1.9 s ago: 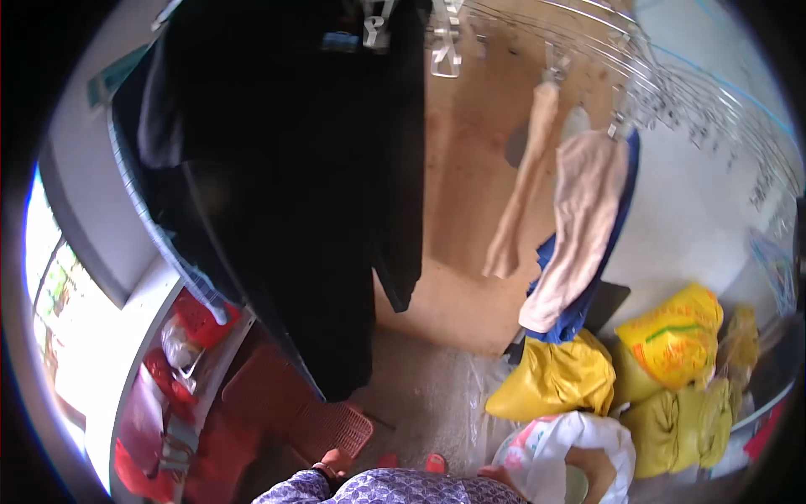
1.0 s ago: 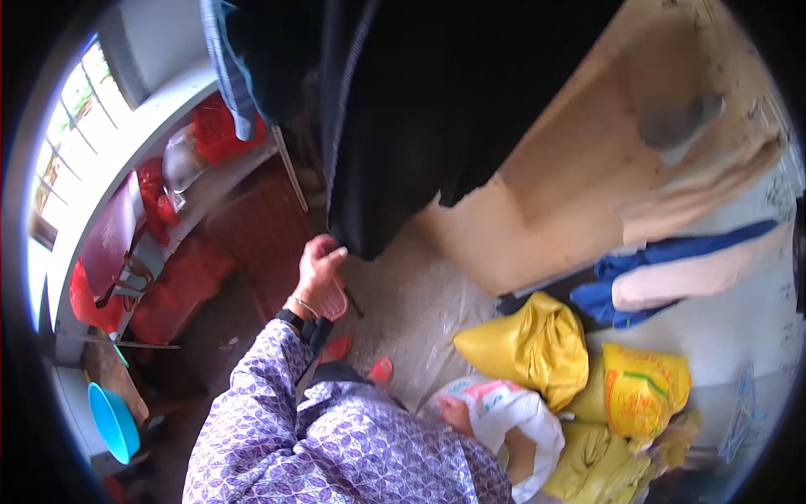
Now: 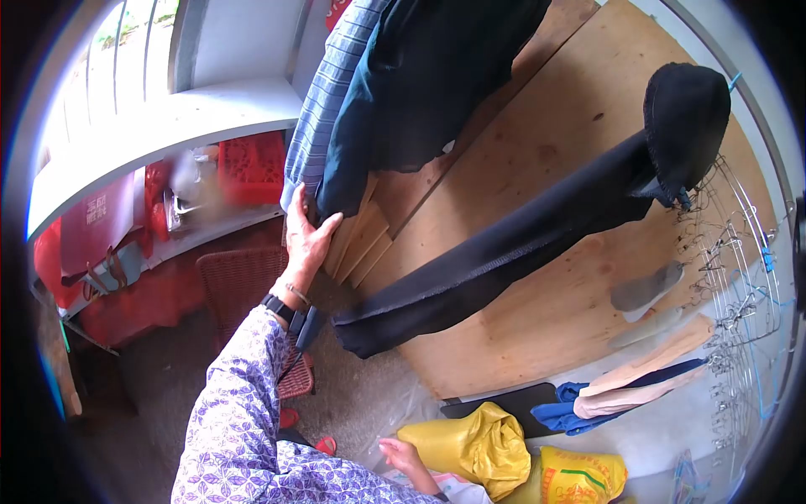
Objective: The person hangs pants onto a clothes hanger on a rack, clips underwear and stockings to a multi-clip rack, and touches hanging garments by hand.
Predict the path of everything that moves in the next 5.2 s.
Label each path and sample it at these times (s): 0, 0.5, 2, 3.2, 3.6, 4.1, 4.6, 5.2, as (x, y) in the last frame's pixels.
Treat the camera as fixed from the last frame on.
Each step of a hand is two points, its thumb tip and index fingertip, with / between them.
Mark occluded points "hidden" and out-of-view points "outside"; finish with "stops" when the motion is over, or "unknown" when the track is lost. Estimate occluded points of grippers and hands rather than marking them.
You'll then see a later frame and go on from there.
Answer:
blue striped shirt on hanger: (327, 88) (327, 88) (327, 88) (327, 88) (327, 88) (327, 88) (351, 62) (384, 29)
dark buttoned jacket with teal lining: (422, 82) (449, 81) (481, 184) (492, 196) (485, 189) (450, 130) (466, 139) (468, 97)
left hand: (332, 214)/(303, 187) (369, 244)/(363, 234) (440, 342)/(454, 320) (371, 197)/(373, 204) (426, 265)/(428, 256) (436, 274)/(438, 277) (342, 111)/(328, 96) (403, 116)/(393, 94)
right hand: (379, 447)/(379, 442) (377, 321)/(395, 292) (513, 215)/(508, 209) (548, 232)/(538, 228) (543, 231)/(536, 233) (528, 221)/(512, 212) (554, 236)/(563, 244) (556, 252)/(559, 256)

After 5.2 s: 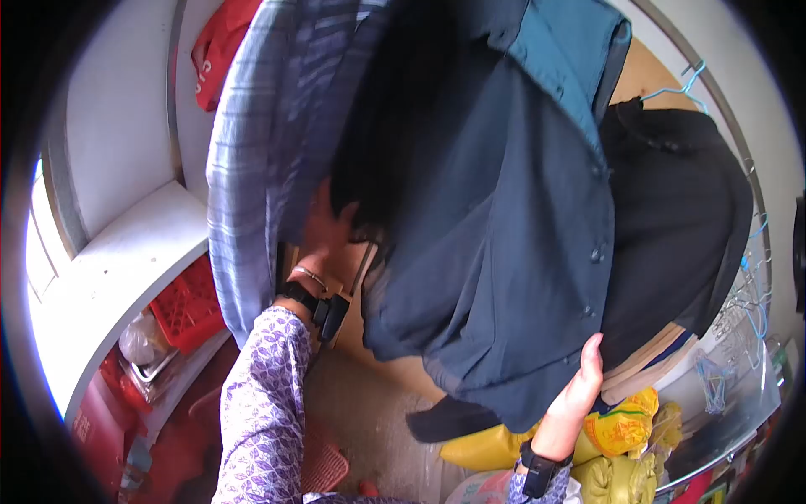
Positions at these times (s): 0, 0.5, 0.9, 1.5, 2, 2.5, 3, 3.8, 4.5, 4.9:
blue striped shirt on hanger: (267, 157) (267, 157) (267, 157) (267, 157) (290, 110) (310, 131) (359, 122) (443, 161) (591, 471) (650, 486)
dark buttoned jacket with teal lining: (497, 227) (469, 146) (427, 145) (452, 154) stops
left hand: (353, 202)/(328, 175) (391, 208)/(386, 202) (369, 287)/(369, 282) (342, 323)/(344, 320) (361, 337)/(361, 333) (333, 355)/(332, 351) (305, 368)/(307, 370) (308, 367)/(312, 363) (374, 364)/(373, 364) (420, 385)/(414, 391)
right hand: (596, 341)/(587, 326) (596, 295)/(580, 260) outside outside outside outside outside (744, 184)/(698, 128) (701, 494)/(697, 478) unknown

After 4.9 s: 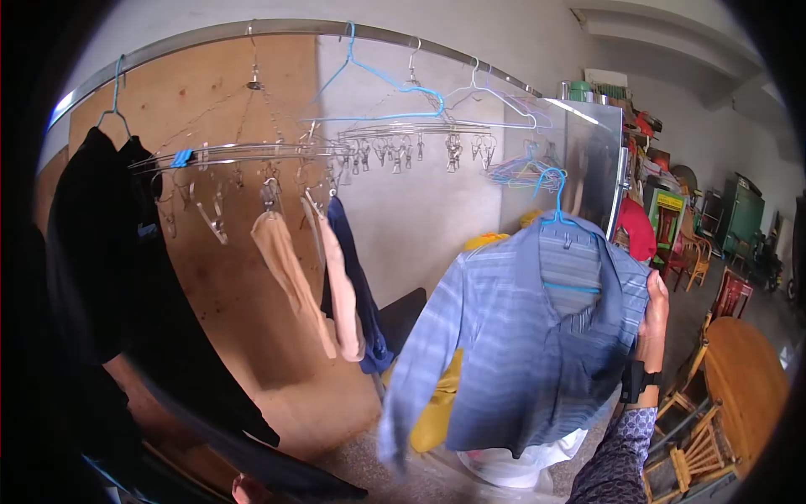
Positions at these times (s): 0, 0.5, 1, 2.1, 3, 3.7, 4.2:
blue striped shirt on hanger: (535, 340) (549, 226) (497, 165) (473, 247) (441, 241) stops
left hand: (248, 478)/(253, 485) (264, 476)/(271, 475) (281, 476)/(286, 476) outside outside outside outside
right hand: (655, 270)/(642, 266) (593, 172)/(587, 169) (535, 90)/(534, 88) (510, 194)/(513, 200) (473, 476)/(471, 478) outside (189, 485)/(186, 471)

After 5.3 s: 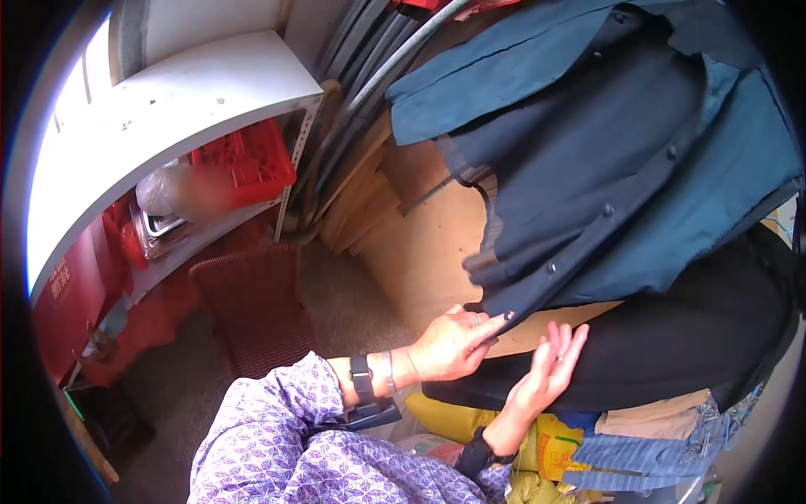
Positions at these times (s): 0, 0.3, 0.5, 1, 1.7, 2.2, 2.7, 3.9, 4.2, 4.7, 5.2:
dark buttoned jacket with teal lining: (598, 164) (597, 191) (580, 223) (585, 248) (617, 181) (625, 200) (615, 180) (617, 175) (621, 176) (623, 184) (616, 181)
left hand: (486, 344)/(506, 323) (481, 345)/(490, 325) (439, 294)/(442, 289) (393, 198)/(393, 198) (440, 101)/(413, 65) (515, 106)/(501, 71) (452, 81)/(486, 91) (427, 82)/(461, 93) (443, 102)/(474, 114) (464, 217)/(471, 186) (457, 230)/(460, 185)
right hand: (544, 343)/(580, 324) (555, 328)/(549, 319) (570, 328)/(555, 306) (581, 341)/(565, 318) (586, 355)/(575, 333) (578, 356)/(572, 338) (563, 336)/(556, 329) (613, 250)/(576, 211) (588, 268)/(580, 240) (564, 272)/(554, 260) (539, 270)/(535, 264)

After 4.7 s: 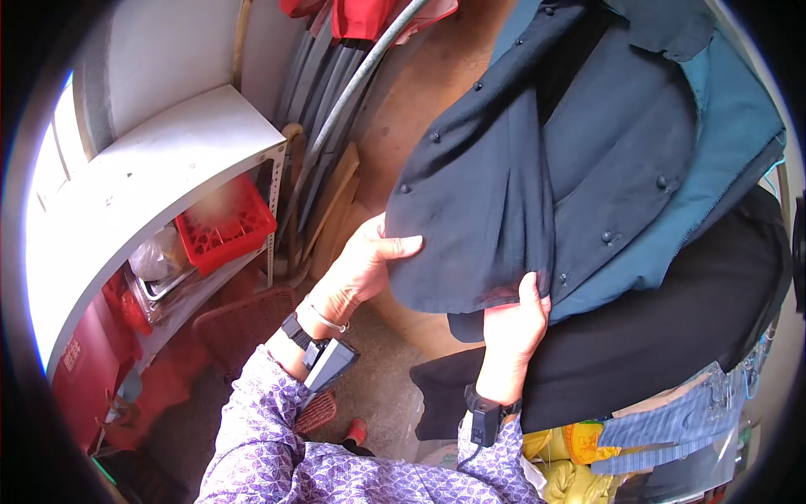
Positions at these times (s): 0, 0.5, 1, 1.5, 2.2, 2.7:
dark buttoned jacket with teal lining: (586, 170) (579, 169) (579, 160) (585, 151) (596, 173) (365, 165)
left hand: (424, 244)/(429, 211) (420, 256)/(419, 212) (413, 233)/(415, 202) (427, 267)/(438, 224) (416, 268)/(422, 237) (303, 365)/(302, 371)
right hand: (532, 273)/(523, 263) (512, 275)/(508, 269) (484, 269)/(487, 258) (439, 227)/(451, 210) (411, 316)/(419, 288) (368, 454)/(363, 446)

